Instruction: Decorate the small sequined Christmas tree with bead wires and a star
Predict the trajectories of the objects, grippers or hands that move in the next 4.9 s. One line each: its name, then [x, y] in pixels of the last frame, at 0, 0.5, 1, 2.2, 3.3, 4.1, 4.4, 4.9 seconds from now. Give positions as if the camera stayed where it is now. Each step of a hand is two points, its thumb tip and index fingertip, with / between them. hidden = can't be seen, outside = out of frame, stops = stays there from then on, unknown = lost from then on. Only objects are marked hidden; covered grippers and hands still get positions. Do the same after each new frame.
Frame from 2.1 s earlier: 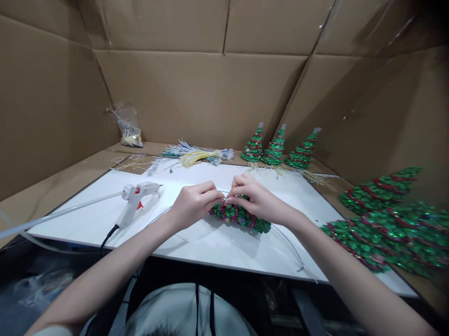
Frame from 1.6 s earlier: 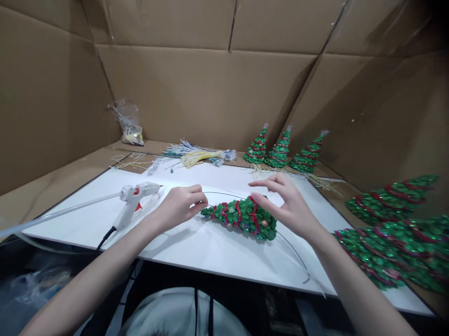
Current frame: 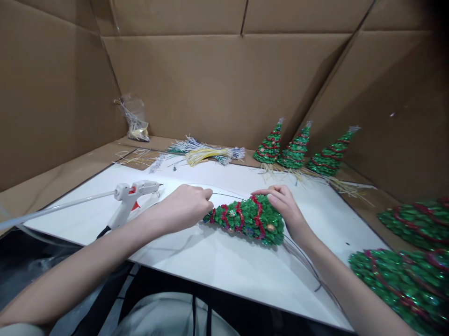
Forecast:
left hand: [203, 207]/[198, 214] [201, 208]/[216, 209] [204, 209]/[214, 210] [201, 213]/[204, 214] [204, 213]/[207, 212] [196, 213]/[197, 217] [203, 214]/[206, 216] [190, 215]/[191, 215]
right hand: [268, 195]/[253, 196] [287, 185]/[274, 197] [274, 194]/[286, 231] [268, 197]/[284, 224] [267, 197]/[277, 229] [269, 197]/[274, 228] [269, 197]/[282, 231] [271, 199]/[290, 223]

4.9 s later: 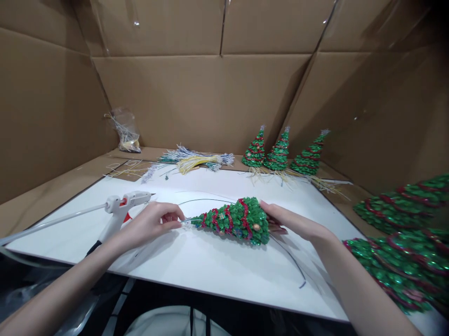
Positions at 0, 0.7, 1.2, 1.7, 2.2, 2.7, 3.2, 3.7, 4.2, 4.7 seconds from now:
left hand: [182, 222]/[183, 223] [182, 221]/[184, 222] [182, 220]/[184, 222] [191, 219]/[193, 221] [184, 225]/[188, 223] [187, 222]/[192, 221] [194, 223]/[198, 219] [193, 221]/[199, 219] [192, 224]/[197, 220] [189, 223]/[194, 222]
right hand: [256, 201]/[275, 222] [262, 196]/[271, 231] unknown

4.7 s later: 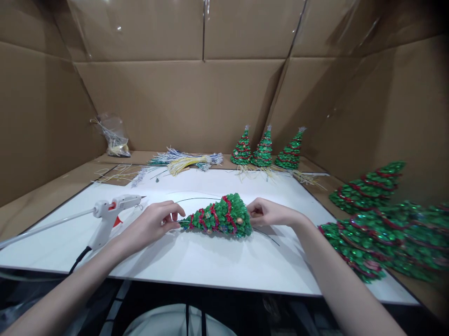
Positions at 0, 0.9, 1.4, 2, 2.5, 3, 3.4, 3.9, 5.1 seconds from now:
left hand: [179, 222]/[184, 220] [179, 227]/[182, 222] [172, 230]/[170, 231] [174, 225]/[176, 229] [181, 219]/[185, 226] [177, 222]/[179, 225] [179, 219]/[184, 225] [179, 215]/[181, 223] [177, 218]/[173, 225]
right hand: [247, 226]/[258, 226] [250, 231]/[255, 230] [247, 230]/[256, 227] [240, 229]/[240, 229] [231, 226]/[221, 219] [232, 227]/[220, 221] [231, 229]/[220, 224] [226, 228]/[212, 218] [224, 226]/[212, 215]

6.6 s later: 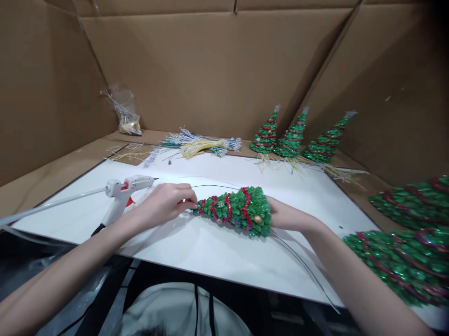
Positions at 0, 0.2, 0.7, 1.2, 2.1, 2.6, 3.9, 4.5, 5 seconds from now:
white hot glue gun: [124, 189] [124, 189] [124, 189] [124, 189] [151, 213] [155, 222] [159, 226] stops
left hand: [193, 202]/[195, 207] [196, 202]/[196, 207] [177, 219]/[177, 221] [109, 219]/[102, 212] [158, 228]/[162, 228] [156, 235]/[156, 234] [155, 241]/[160, 235] [165, 237]/[164, 242] [164, 235]/[162, 245]
right hand: [248, 221]/[232, 206] [248, 221]/[232, 207] [248, 220]/[234, 209] [246, 222]/[235, 215] [247, 222]/[237, 216] [247, 223]/[235, 217] [246, 220]/[233, 213] [245, 222]/[236, 215] [244, 222]/[233, 212]

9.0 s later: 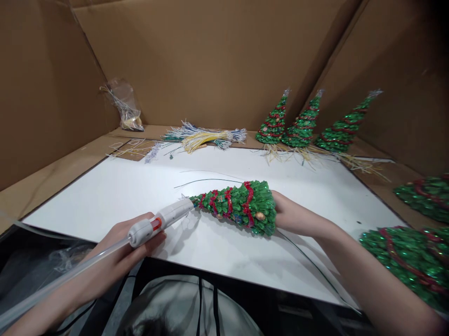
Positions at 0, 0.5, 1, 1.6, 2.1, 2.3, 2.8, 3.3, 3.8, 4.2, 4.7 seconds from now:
white hot glue gun: [156, 224] [153, 224] [156, 222] [132, 218] [135, 190] [135, 189] [133, 190] stops
left hand: [162, 232]/[160, 244] [158, 236]/[159, 244] [161, 233]/[164, 237] [137, 235]/[147, 223] [146, 202]/[147, 198] [147, 201]/[148, 197] [134, 207]/[131, 203] [135, 243]/[135, 250] [188, 209]/[198, 198] [189, 215]/[201, 199] [187, 216]/[200, 202]

